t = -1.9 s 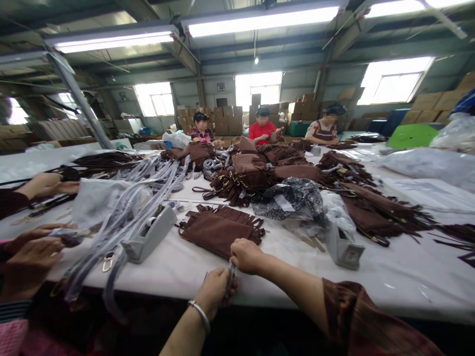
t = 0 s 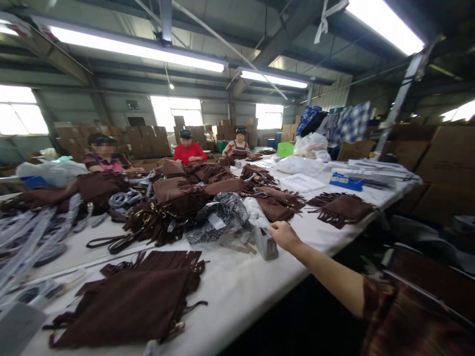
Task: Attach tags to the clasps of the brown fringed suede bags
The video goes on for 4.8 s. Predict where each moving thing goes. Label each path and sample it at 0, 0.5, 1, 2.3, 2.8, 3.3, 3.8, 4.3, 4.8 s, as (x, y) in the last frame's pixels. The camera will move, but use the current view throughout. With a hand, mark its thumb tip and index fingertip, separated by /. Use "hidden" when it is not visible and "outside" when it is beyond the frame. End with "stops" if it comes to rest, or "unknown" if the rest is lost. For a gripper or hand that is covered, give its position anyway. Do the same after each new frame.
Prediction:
small translucent clasp wrap: outside outside hidden hidden hidden (162, 349) outside outside outside
right hand: (271, 227)/(270, 231) outside outside (269, 231)/(271, 235) (278, 241)/(278, 242) (270, 274)/(271, 279) outside outside outside

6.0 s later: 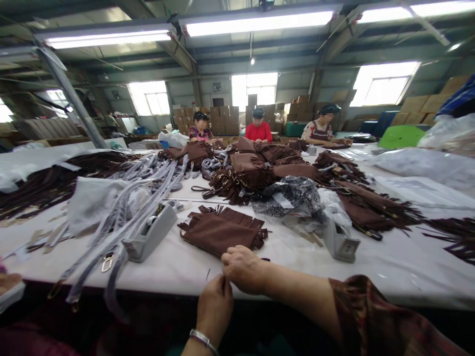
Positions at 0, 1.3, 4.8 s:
left hand: (228, 280)/(232, 286) (229, 282)/(234, 294) (249, 235)/(247, 240)
right hand: (229, 277)/(232, 277) (235, 288)/(237, 283) (285, 206)/(285, 211)

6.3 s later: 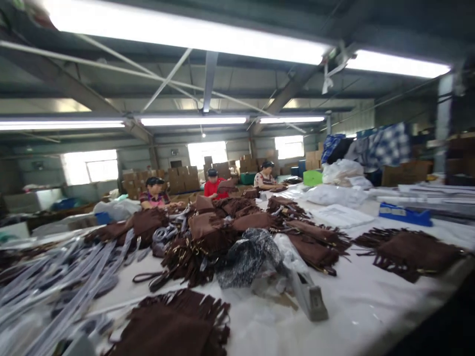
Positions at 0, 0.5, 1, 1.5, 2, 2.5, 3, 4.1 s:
right hand: outside (260, 311)/(266, 335) outside outside outside outside outside outside

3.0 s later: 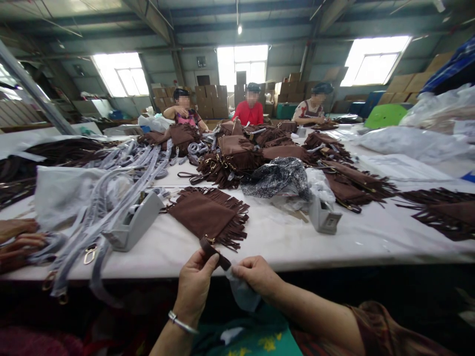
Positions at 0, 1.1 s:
right hand: (231, 269)/(237, 280) (224, 269)/(227, 274)

